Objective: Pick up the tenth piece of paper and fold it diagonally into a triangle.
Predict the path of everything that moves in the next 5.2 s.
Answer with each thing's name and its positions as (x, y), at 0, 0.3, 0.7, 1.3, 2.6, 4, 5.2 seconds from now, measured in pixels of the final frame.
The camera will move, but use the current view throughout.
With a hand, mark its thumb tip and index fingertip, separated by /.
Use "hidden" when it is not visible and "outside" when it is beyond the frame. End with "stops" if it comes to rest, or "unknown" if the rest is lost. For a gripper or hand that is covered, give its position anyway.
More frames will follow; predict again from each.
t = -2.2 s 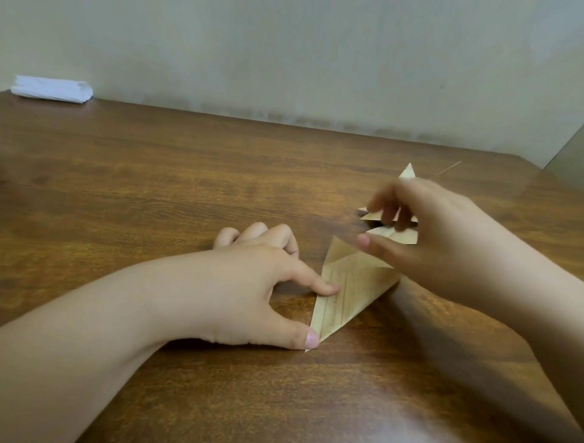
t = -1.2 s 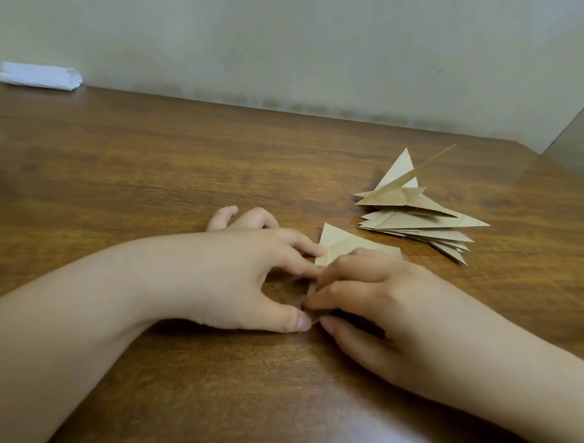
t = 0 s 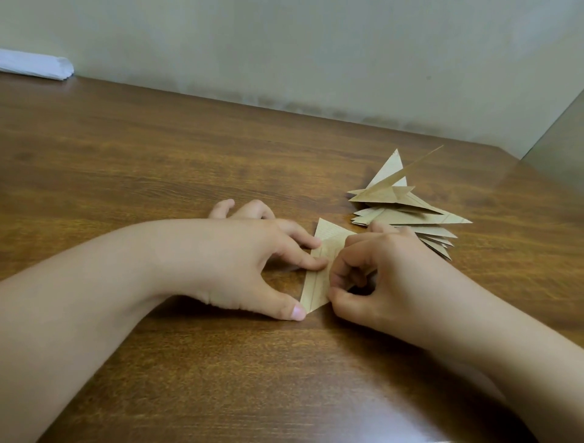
brown paper folded into a triangle: (332, 258) (336, 259) (340, 258) (335, 243) (343, 261) (328, 300) (327, 298)
left hand: (311, 315)/(338, 270) (310, 317)/(338, 270) (310, 317)/(338, 270) (311, 318)/(325, 289) (308, 313)/(339, 270) (313, 325)/(343, 286) (331, 326)/(349, 284)
right hand: (321, 297)/(335, 303) (341, 282)/(347, 284) (368, 271)/(375, 275) (300, 320)/(311, 321) (393, 266)/(390, 259) (336, 355)/(333, 353) (338, 321)/(353, 333)

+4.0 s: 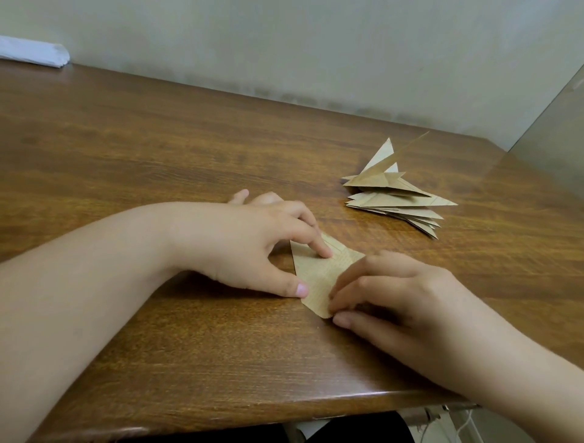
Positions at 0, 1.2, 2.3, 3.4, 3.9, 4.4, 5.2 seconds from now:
brown paper folded into a triangle: (324, 270) (323, 269) (299, 282) (295, 288) (296, 286) (295, 285) (303, 291)
left hand: (311, 293)/(338, 260) (327, 291)/(343, 259) (309, 371)/(294, 323) unknown
right hand: (332, 315)/(328, 316) (333, 288)/(347, 299) (319, 311)/(335, 317) (314, 326)/(336, 328) (317, 322)/(336, 325) (318, 322)/(335, 320) (341, 328)/(348, 303)

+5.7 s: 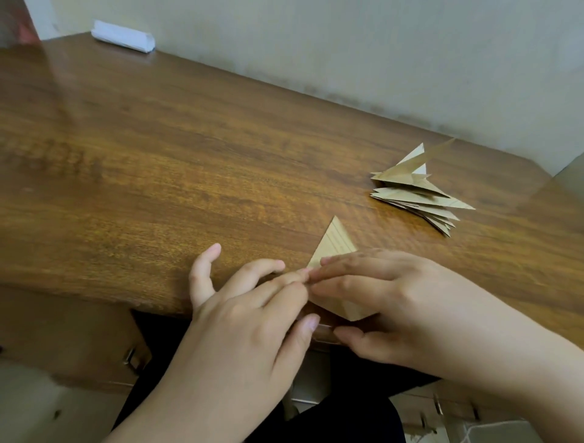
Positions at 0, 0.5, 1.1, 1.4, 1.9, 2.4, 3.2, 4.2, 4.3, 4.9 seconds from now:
brown paper folded into a triangle: (338, 260) (329, 262) (335, 269) (335, 269) (337, 267) (334, 260) (343, 277) (320, 271) (317, 270) (322, 268)
left hand: (311, 313)/(303, 311) (299, 312)/(297, 307) (297, 320)/(298, 306) (306, 298)/(296, 318) (307, 284)/(304, 284) (312, 289)/(314, 269) (320, 308)/(332, 295) (319, 285)/(326, 247) (319, 291)/(327, 253) (309, 311)/(334, 266)
right hand: (336, 338)/(303, 294) (319, 301)/(307, 298) (299, 286)/(313, 279) (317, 273)/(332, 255) (320, 272)/(343, 257) (308, 289)/(320, 298) (355, 314)/(349, 283) (320, 244)/(333, 227) (315, 270)/(321, 265) (335, 284)/(342, 288)

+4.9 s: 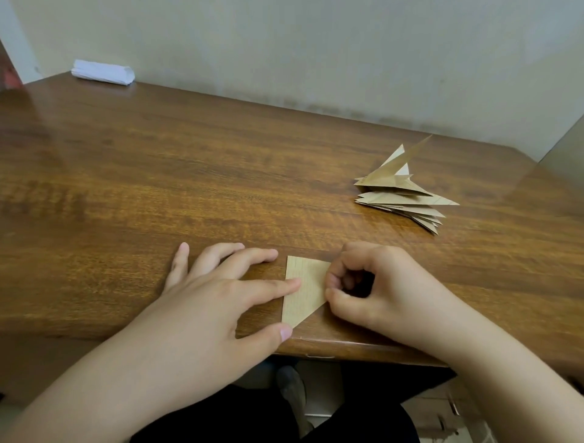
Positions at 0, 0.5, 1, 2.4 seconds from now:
brown paper folded into a triangle: (308, 282) (312, 282) (319, 286) (383, 201)
left hand: (292, 330)/(319, 279) (292, 330)/(319, 280) (291, 325)/(321, 281) (362, 187)/(368, 184)
right hand: (324, 297)/(331, 300) (357, 272)/(359, 275) (361, 247)/(352, 241) (397, 207)/(389, 199)

